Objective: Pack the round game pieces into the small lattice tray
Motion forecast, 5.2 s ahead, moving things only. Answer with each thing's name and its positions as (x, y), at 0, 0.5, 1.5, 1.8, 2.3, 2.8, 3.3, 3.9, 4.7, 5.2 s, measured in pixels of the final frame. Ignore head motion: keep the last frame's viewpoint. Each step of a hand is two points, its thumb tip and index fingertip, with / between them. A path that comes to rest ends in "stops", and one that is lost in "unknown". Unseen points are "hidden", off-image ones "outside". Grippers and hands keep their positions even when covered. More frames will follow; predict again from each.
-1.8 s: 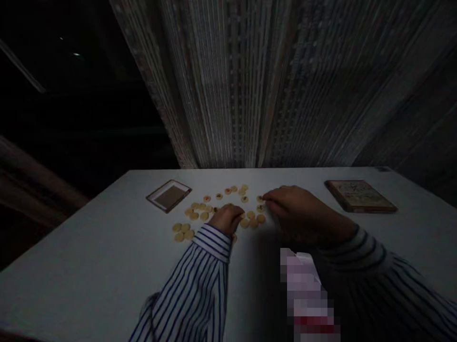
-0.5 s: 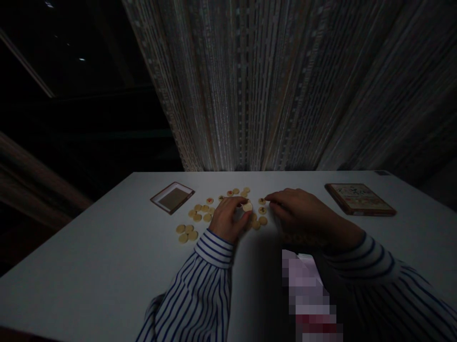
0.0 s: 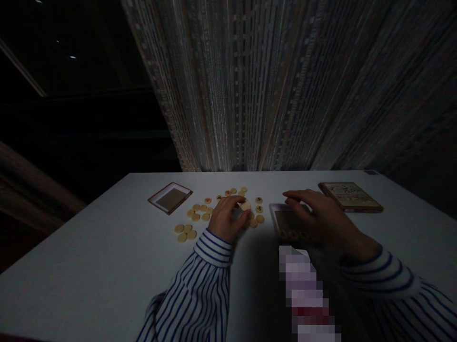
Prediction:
round wooden piece with black character: (246, 206) (248, 206) (257, 211) (259, 213) (262, 215) (261, 216) (262, 217) (261, 215) (256, 213) (259, 211)
left hand: (246, 210)/(246, 202) (249, 211)/(247, 202) (256, 209)/(253, 205) (256, 210)/(255, 206) (258, 212)/(259, 208) (258, 212)/(258, 209) (260, 213)/(259, 209) (259, 211)/(258, 208) (255, 208)/(253, 211) (232, 199)/(233, 203)
right hand: (291, 202)/(282, 197) (302, 217)/(292, 212) (298, 222)/(290, 223) (299, 221)/(291, 222) (297, 222)/(290, 222) (299, 223)/(290, 221) (298, 222)/(291, 223) (282, 217)/(277, 213) (259, 221)/(257, 215) (263, 218)/(261, 214)

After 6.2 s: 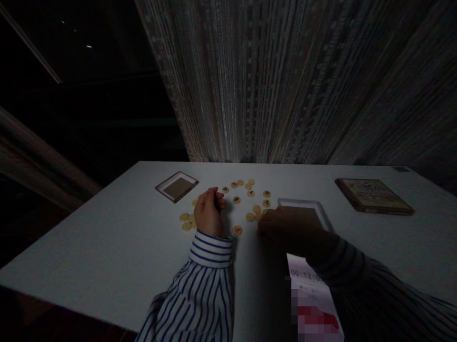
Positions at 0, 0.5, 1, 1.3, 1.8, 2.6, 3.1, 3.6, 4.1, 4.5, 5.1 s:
round wooden piece with red character: (251, 217) (251, 217) (251, 217) (251, 217) (249, 214) (243, 205) (240, 197) (243, 190) (245, 187) stops
left hand: (214, 188)/(216, 190) (212, 182)/(214, 184) (242, 167)/(239, 168) (234, 191)/(233, 190) (252, 219)/(245, 216) (242, 208)/(241, 211) (242, 201)/(249, 196) (245, 196)/(250, 196) (247, 190)/(250, 192) (248, 188)/(253, 187) (249, 187)/(258, 186)
right hand: (265, 232)/(267, 235) (275, 207)/(272, 209) (279, 179)/(275, 180) (271, 188)/(270, 190) (267, 201)/(270, 204) (268, 201)/(270, 204) (268, 202)/(271, 205) (266, 202)/(271, 205) (265, 200)/(267, 202) (261, 193)/(260, 192) (256, 192)/(252, 185)

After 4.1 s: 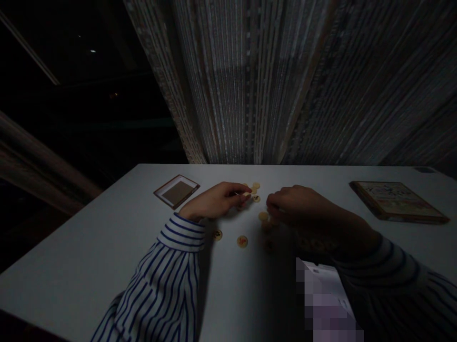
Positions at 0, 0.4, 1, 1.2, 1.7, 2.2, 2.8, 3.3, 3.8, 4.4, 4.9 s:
round wooden piece with red character: (248, 194) (249, 192) (251, 195) (252, 195) (254, 197) (252, 203) (250, 214) hidden hidden hidden hidden
round wooden piece with red character: (182, 227) (182, 227) (182, 227) (182, 227) (182, 227) (182, 227) (182, 227) (182, 227) (182, 227) (179, 225) (172, 214)
left hand: (251, 198)/(255, 199) (252, 196)/(258, 194) (253, 194)/(263, 192) (252, 195)/(262, 192) (253, 197)/(257, 190) (239, 191)/(244, 182) (221, 180)/(226, 171) (196, 194)/(202, 195) (177, 229)/(186, 221) (178, 229)/(186, 221) (170, 217)/(177, 208)
right hand: (272, 208)/(274, 210) (267, 200)/(265, 198) (261, 199)/(256, 191) (258, 200)/(257, 192) (257, 202)/(254, 193) (255, 207)/(256, 202) (250, 212)/(254, 212) (247, 210)/(248, 204) (227, 218)/(227, 215) (209, 225)/(211, 224) (204, 225)/(207, 227)

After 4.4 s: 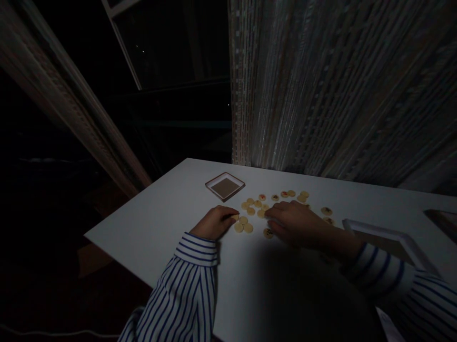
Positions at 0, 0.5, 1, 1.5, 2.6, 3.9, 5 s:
round wooden piece with red character: (236, 217) (237, 204) (238, 204) (240, 206) (256, 215) (257, 223) (257, 223)
round wooden piece with red character: (239, 227) (239, 227) (239, 227) (239, 227) (239, 227) (238, 220) (239, 217)
left hand: (236, 220)/(240, 215) (237, 207)/(239, 201) (237, 203)/(240, 198) (239, 203)/(241, 200) (236, 210)/(235, 210) (241, 221)/(238, 217) (240, 212)/(241, 212)
right hand: (271, 221)/(269, 222) (268, 221)/(267, 223) (261, 215)/(256, 211) (246, 213)/(244, 205) (257, 217)/(256, 212) (258, 220)/(259, 216) (244, 223)/(242, 215)

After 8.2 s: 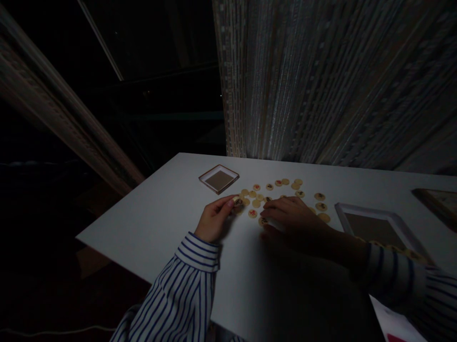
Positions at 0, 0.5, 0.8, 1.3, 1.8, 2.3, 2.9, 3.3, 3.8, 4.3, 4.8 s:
round wooden piece with black character: (238, 201) (241, 204) (242, 205) (243, 205) (243, 205) (251, 209) (303, 202) (332, 190) (356, 170) (366, 168) (367, 179)
left hand: (238, 200)/(239, 197) (240, 202)/(246, 202) (240, 202)/(248, 203) (243, 206)/(246, 199) (249, 213)/(244, 200) (258, 216)/(250, 204) (312, 212)/(296, 196) (343, 201)/(322, 187) (365, 180)/(340, 166) (373, 179)/(360, 167) (371, 186)/(365, 180)
right hand: (266, 227)/(261, 217) (252, 212)/(247, 204) (247, 209)/(243, 203) (249, 209)/(244, 203) (253, 209)/(248, 203) (285, 202)/(276, 197) (369, 194)/(346, 191) (409, 191)/(377, 186) (435, 189)/(397, 184) (425, 186)/(391, 181) (397, 193)/(369, 189)

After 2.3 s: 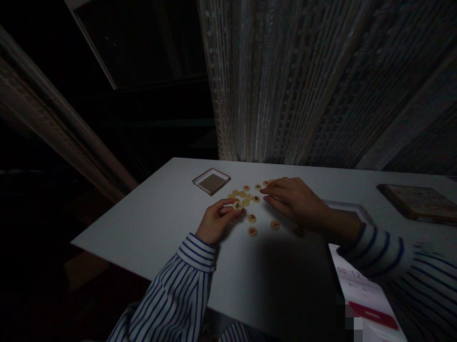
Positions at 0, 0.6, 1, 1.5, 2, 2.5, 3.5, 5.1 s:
round wooden piece with black character: (238, 205) (275, 196) (294, 186) (308, 171) (320, 169) (324, 178) (336, 184) hidden
left hand: (244, 211)/(238, 202) (284, 204)/(274, 193) (306, 195)/(293, 184) (321, 178)/(306, 168) (330, 177)/(323, 167) (331, 182)/(328, 178) (332, 180)/(332, 180) (322, 213)/(323, 217)
right hand: (266, 198)/(260, 195) (325, 188)/(311, 187) (348, 185)/(330, 182) (368, 182)/(347, 180) (365, 180)/(346, 178) (351, 187)/(333, 186) (346, 186)/(331, 182) (344, 216)/(344, 221)

